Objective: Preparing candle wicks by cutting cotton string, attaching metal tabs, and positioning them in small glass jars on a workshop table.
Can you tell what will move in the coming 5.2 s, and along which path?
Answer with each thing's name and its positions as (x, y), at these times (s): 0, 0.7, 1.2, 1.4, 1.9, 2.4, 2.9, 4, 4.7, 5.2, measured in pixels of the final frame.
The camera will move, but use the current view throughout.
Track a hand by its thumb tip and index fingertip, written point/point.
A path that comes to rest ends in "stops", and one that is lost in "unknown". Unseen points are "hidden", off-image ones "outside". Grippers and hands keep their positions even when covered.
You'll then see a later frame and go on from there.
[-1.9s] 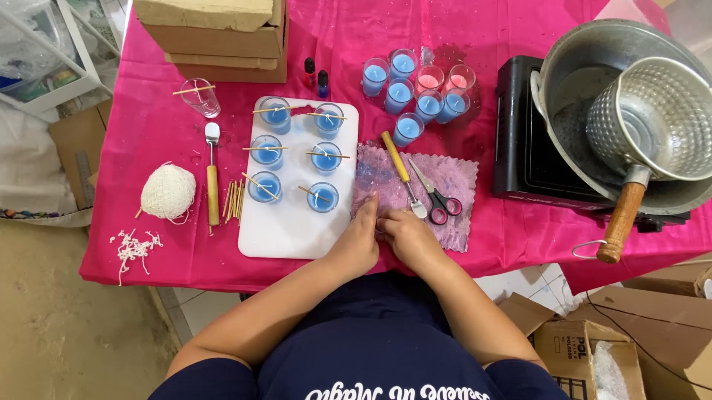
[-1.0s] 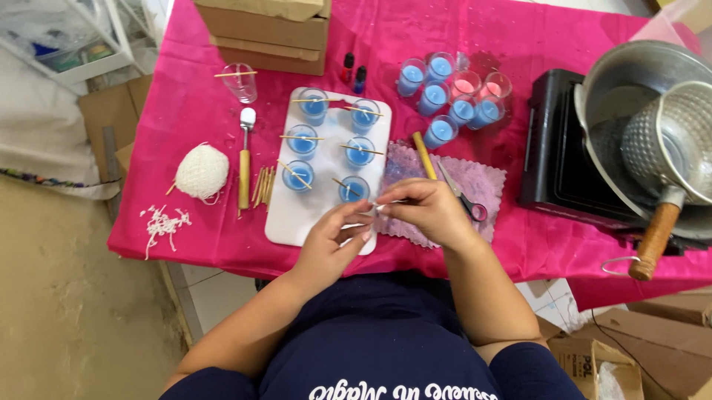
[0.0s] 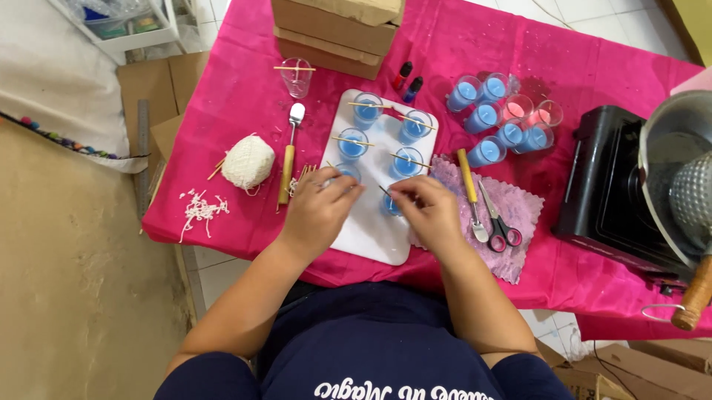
left hand: (357, 193)/(363, 188) (385, 184)/(383, 192) (380, 180)/(381, 188) (379, 178)/(381, 189) (375, 177)/(381, 187) (380, 180)/(385, 189) (382, 181)/(388, 186) (381, 184)/(386, 189) (379, 183)/(386, 187) (383, 185)/(389, 182)
right hand: (389, 193)/(390, 188) (393, 217)/(406, 181) (392, 219)/(406, 181) (393, 220)/(408, 181) (394, 221)/(409, 182) (394, 222)/(408, 180) (394, 221)/(407, 181) (405, 208)/(409, 203) stops

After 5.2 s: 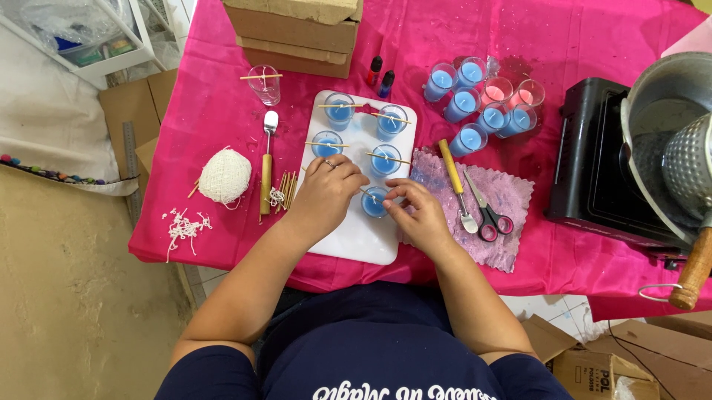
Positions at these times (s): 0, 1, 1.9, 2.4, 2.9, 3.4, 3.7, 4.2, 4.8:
blue candle in glass: (376, 201) (376, 202) (398, 196) (490, 40) (479, 7) (468, 30) stops
thin wooden wick stick: (373, 197) (371, 197) (396, 194) (486, 21) outside (467, 17) (469, 22) stops
left hand: (359, 187)/(365, 183) (378, 248)/(353, 200) (396, 252)/(377, 192) (453, 105)/(470, 27) (451, 44)/(476, 8) (452, 53)/(463, 27) (445, 48)/(449, 20) (414, 95)/(426, 72) (380, 177)/(378, 146)
right hand: (385, 202)/(387, 198) (375, 226)/(385, 182) (391, 220)/(405, 176) (476, 69)/(515, 15) (467, 23)/outside (458, 48)/(477, 20) (468, 43)/(487, 10) (447, 74)/(459, 40) (383, 186)/(394, 143)

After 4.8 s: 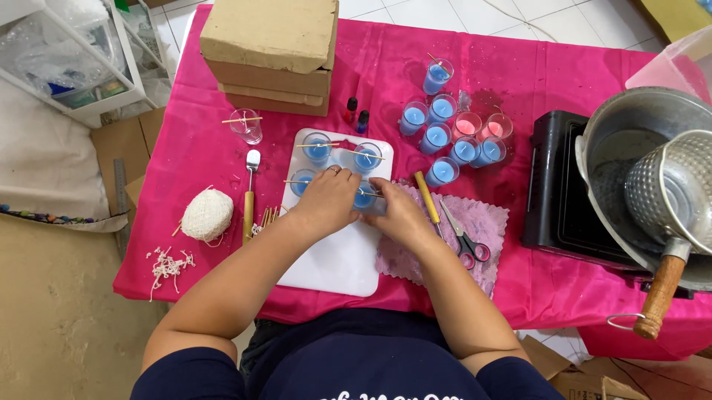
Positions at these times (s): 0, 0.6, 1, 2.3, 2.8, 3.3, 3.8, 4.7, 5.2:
blue candle in glass: (364, 196) (375, 184) (411, 90) (411, 60) (408, 67) stops
blue candle in glass: (366, 158) (366, 158) (366, 158) (366, 158) (366, 158) (371, 156) (389, 118) (408, 84) (403, 89)
left hand: (356, 213)/(354, 183) (367, 201)/(372, 163) (404, 110)/(409, 63) (408, 69)/(403, 32) (379, 114)/(388, 81) (359, 172)/(362, 142) (377, 134)/(382, 102) (400, 96)/(408, 60) (393, 100)/(401, 61)
right hand: (360, 221)/(370, 179) (373, 206)/(380, 168) (409, 114)/(426, 66) (411, 72)/(422, 39) (390, 103)/(394, 71) (364, 176)/(371, 138) (384, 139)/(393, 96) (403, 101)/(414, 68) (409, 94)/(420, 60)

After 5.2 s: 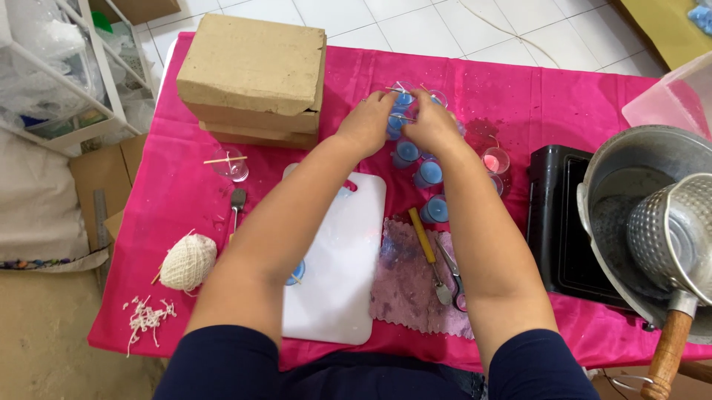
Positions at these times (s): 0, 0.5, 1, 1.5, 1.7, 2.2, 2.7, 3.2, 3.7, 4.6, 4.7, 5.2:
blue candle in glass: (296, 271) (296, 271) (296, 271) (288, 269) (293, 274) (323, 245) (373, 94) hidden hidden (365, 102) stops
left hand: (385, 137)/(393, 97) (307, 234)/(307, 202) (284, 300)/(276, 247) (289, 294)/(285, 249) (293, 299)/(290, 253) (324, 277)/(318, 218) (365, 122)/(378, 61) (363, 89)/(383, 50) (371, 91)/(381, 56) (284, 254)/(275, 208) (285, 253)/(279, 213) (297, 252)/(298, 216)
right hand: (402, 131)/(413, 95) (332, 217)/(325, 193) (304, 292)/(300, 253) (296, 289)/(298, 254) (299, 297)/(301, 260) (326, 275)/(328, 228) (363, 122)/(378, 79) (358, 93)/(375, 53) (359, 99)/(375, 55) (307, 252)/(306, 207) (302, 252)/(301, 207) (310, 253)/(308, 210)

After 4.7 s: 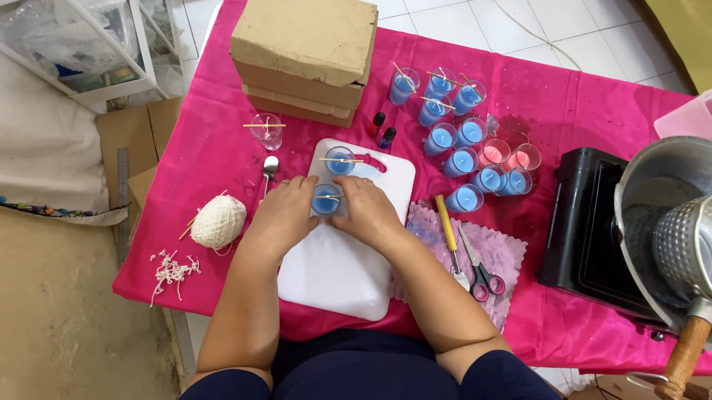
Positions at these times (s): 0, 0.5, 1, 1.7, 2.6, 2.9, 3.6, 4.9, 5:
blue candle in glass: (326, 199) (340, 202) (432, 119) hidden (408, 115) stops
blue candle in glass: (339, 161) (339, 161) (339, 161) hidden (350, 160) (343, 162) (420, 148) (415, 143) (415, 143)
left hand: (315, 222)/(313, 183) (330, 221)/(334, 186) (403, 138)/(429, 83) (409, 104)/(418, 86) (343, 168)/(357, 116) (330, 174)/(342, 128) (406, 156)/(426, 119) (361, 216)/(361, 185) (347, 229)/(342, 201)
right hand: (332, 223)/(335, 180) (344, 223)/(345, 182) (424, 142)/(433, 100) (401, 123)/(413, 90) (352, 180)/(357, 135) (340, 183)/(349, 157) (416, 165)/(428, 133) (404, 182)/(427, 137) (385, 223)/(393, 183)

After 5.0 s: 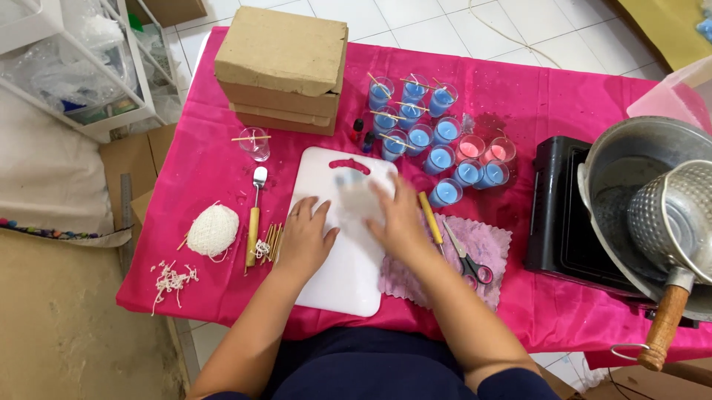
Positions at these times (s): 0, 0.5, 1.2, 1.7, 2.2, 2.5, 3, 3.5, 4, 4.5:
cardboard box with lid: (281, 63) (281, 63) (281, 63) (281, 63) (281, 47) (288, 44) (291, 53) (284, 58) stops
empty clear glass: hidden hidden hidden hidden hidden hidden hidden (271, 46) (318, 174) (339, 239)
left hand: (334, 230)/(328, 203) (325, 244)/(316, 225) (317, 236)/(308, 214) (298, 140)/(286, 111) (277, 75)/(277, 61) (276, 47)/(279, 33) (257, 54)/(270, 52) (268, 44)/(268, 34) (330, 189)/(301, 154) (348, 255)/(328, 220)
right hand: (368, 221)/(372, 182) (353, 271)/(357, 244) (350, 263)/(358, 227) (334, 129)/(345, 87) (321, 43)/(337, 7) (335, 40)/(328, 10) (321, 49)/(321, 37) (280, 66)/(270, 32) (323, 195)/(327, 160) (343, 257)/(346, 220)

